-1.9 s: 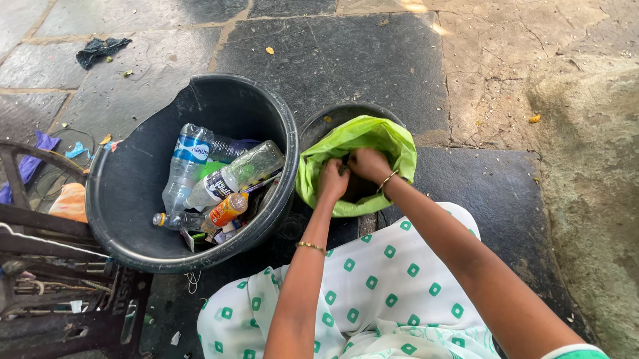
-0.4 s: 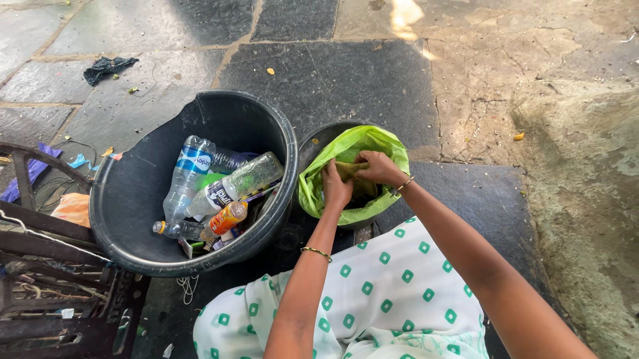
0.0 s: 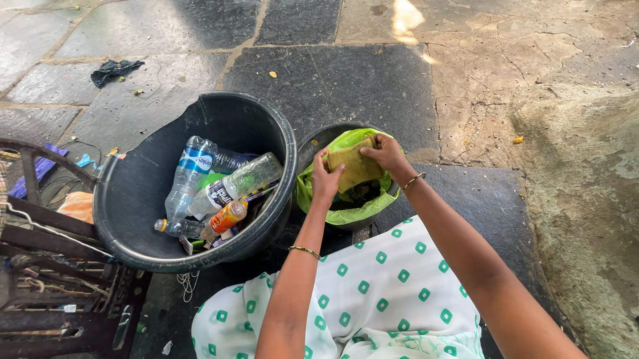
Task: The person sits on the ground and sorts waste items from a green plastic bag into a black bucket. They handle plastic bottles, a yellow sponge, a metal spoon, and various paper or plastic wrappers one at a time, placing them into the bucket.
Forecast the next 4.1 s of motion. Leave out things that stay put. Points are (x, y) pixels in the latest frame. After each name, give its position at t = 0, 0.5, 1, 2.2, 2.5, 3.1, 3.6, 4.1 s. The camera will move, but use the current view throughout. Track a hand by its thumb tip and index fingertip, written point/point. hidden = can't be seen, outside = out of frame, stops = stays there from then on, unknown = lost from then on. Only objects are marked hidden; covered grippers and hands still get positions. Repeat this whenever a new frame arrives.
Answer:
yellow sponge: (353, 165) (343, 158) (343, 153) (337, 153) (339, 147) (332, 132) (333, 128) (307, 129)
left hand: (343, 166)/(327, 151) (331, 165)/(325, 159) (325, 171)/(321, 169) (324, 158)/(319, 148) (331, 157)/(323, 149) (322, 141)/(318, 139) (318, 139)/(314, 133) (305, 138)/(300, 130)
right hand: (362, 150)/(362, 143) (358, 151)/(356, 144) (360, 153)/(361, 150) (356, 156)/(352, 144) (350, 147)/(352, 140) (346, 129)/(349, 122) (342, 126)/(343, 114) (320, 125)/(316, 113)

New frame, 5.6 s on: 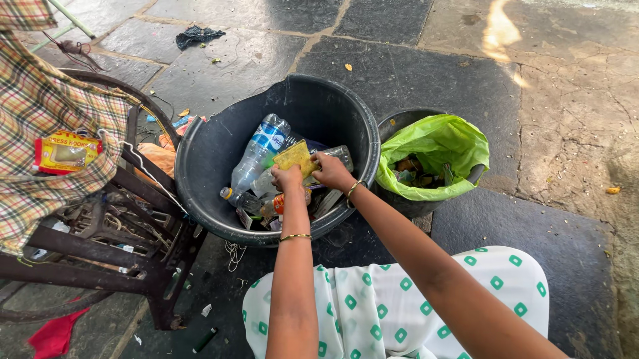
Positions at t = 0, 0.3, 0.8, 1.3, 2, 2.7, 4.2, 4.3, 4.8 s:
grey shoe insole: hidden hidden hidden hidden hidden hidden (424, 154) (427, 147) (431, 142)
left hand: (298, 164)/(275, 165) (294, 166)/(269, 164) (292, 160)/(264, 149) (356, 135)/(347, 115) (405, 185)/(407, 156) (407, 191)/(409, 160) (408, 162)/(404, 156) stops
right hand: (313, 172)/(312, 159) (312, 182)/(306, 161) (307, 166)/(306, 153) (412, 153)/(415, 148) (415, 197)/(417, 191) (404, 192)/(405, 179) (435, 154)/(437, 141) (430, 158)/(433, 147) (423, 160)/(427, 154)

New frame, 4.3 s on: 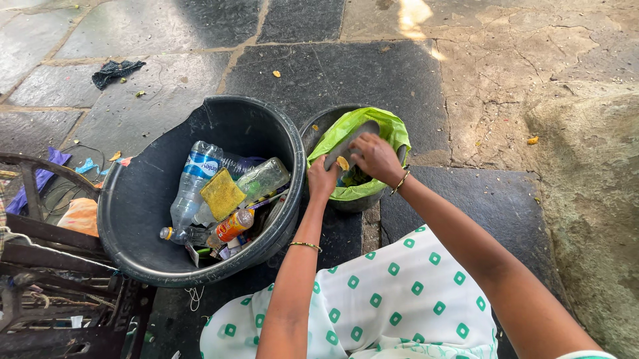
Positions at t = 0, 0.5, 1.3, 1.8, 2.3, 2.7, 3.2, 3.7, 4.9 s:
grey shoe insole: (351, 146) (350, 142) (342, 145) (326, 136) (262, 156) (237, 177) (228, 183) (224, 189) (224, 189)
left hand: (338, 162)/(332, 156) (340, 161)/(334, 157) (327, 162)/(321, 154) (308, 155)/(299, 149) (238, 174)/(235, 169) (216, 189)/(214, 187) (217, 191)/(199, 188) (319, 160)/(312, 143) (330, 195)/(323, 167)
right hand: (353, 158)/(354, 146) (348, 161)/(350, 154) (367, 146)/(370, 126) (353, 126)/(359, 114) (291, 155)/(293, 128) (270, 177)/(269, 151) (283, 168)/(280, 156) (341, 147)/(344, 137) (346, 180)/(343, 170)

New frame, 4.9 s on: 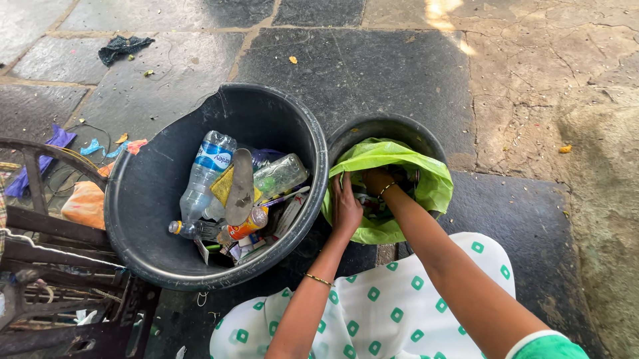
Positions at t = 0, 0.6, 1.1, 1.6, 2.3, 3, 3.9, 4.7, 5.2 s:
torn colourful printed paper: hidden hidden (370, 180) (385, 158) (352, 146) (248, 180) (232, 187) (240, 208) (240, 208)
left hand: (351, 199)/(346, 169) (350, 197)/(346, 168) (363, 181)/(350, 163) (374, 164)/(369, 157) (324, 152)/(321, 147) (205, 196)/(205, 195) (173, 206)/(178, 206) (183, 206)/(149, 209) (191, 203)/(153, 197)
right hand: (364, 180)/(362, 170) (366, 172)/(366, 159) (383, 178)/(377, 164) (398, 159)/(402, 151) (369, 135)/(377, 133) (277, 169)/(280, 162) (261, 175)/(261, 166) (251, 192)/(249, 171) (355, 137)/(359, 120)

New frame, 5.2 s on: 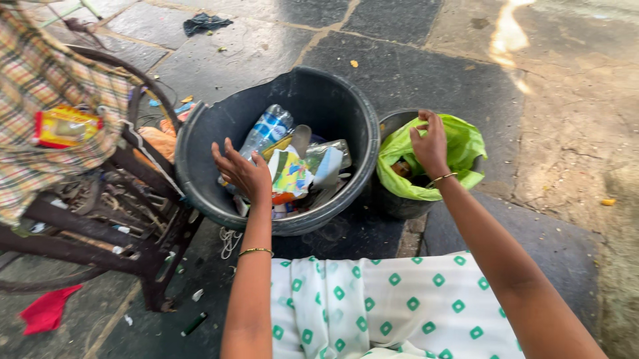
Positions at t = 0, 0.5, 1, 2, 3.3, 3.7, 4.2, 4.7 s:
small blue and clear wrapper: hidden hidden hidden hidden (427, 163) (427, 159) (395, 145) (312, 147)
left hand: (254, 153)/(228, 137) (416, 169)/(419, 145) (396, 186)/(403, 161) (402, 192)/(404, 160) (436, 176)/(424, 159) (426, 163)/(422, 157) (381, 144)/(381, 142) (297, 139)/(295, 137)
right hand: (409, 131)/(417, 116) (409, 194)/(416, 186) (414, 181)/(417, 180) (411, 177)/(411, 170) (432, 166)/(431, 163) (437, 164)/(430, 154) (421, 146)/(417, 136) (336, 155)/(329, 149)

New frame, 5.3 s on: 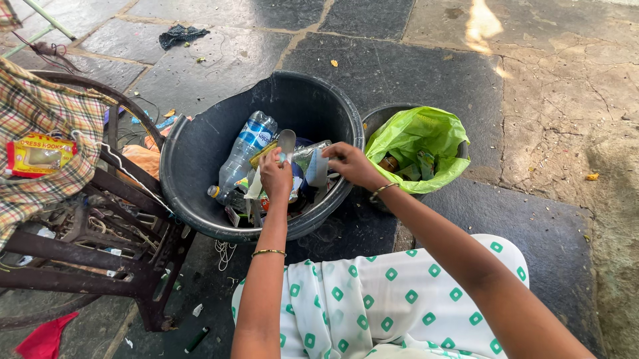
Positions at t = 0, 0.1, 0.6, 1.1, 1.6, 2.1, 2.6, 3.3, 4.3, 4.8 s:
orange-brown scrap: hidden hidden (396, 160) (396, 160) hidden hidden hidden (405, 172) (377, 148) (318, 163)
left hand: (285, 162)/(278, 150) (285, 163)/(274, 149) (348, 143)/(346, 131) (391, 177)/(384, 154) (391, 180)/(381, 149) (386, 175)/(379, 154) (386, 177)/(381, 161) (395, 170)/(388, 156) (368, 141)/(365, 134) (311, 161)/(306, 149)
right hand: (330, 161)/(324, 156) (341, 153)/(337, 149) (423, 127)/(420, 127) (404, 189)/(400, 183) (393, 166)/(385, 160) (395, 168)/(396, 160) (390, 183)/(395, 169) (407, 177)/(405, 166) (391, 144)/(386, 139) (343, 161)/(338, 155)

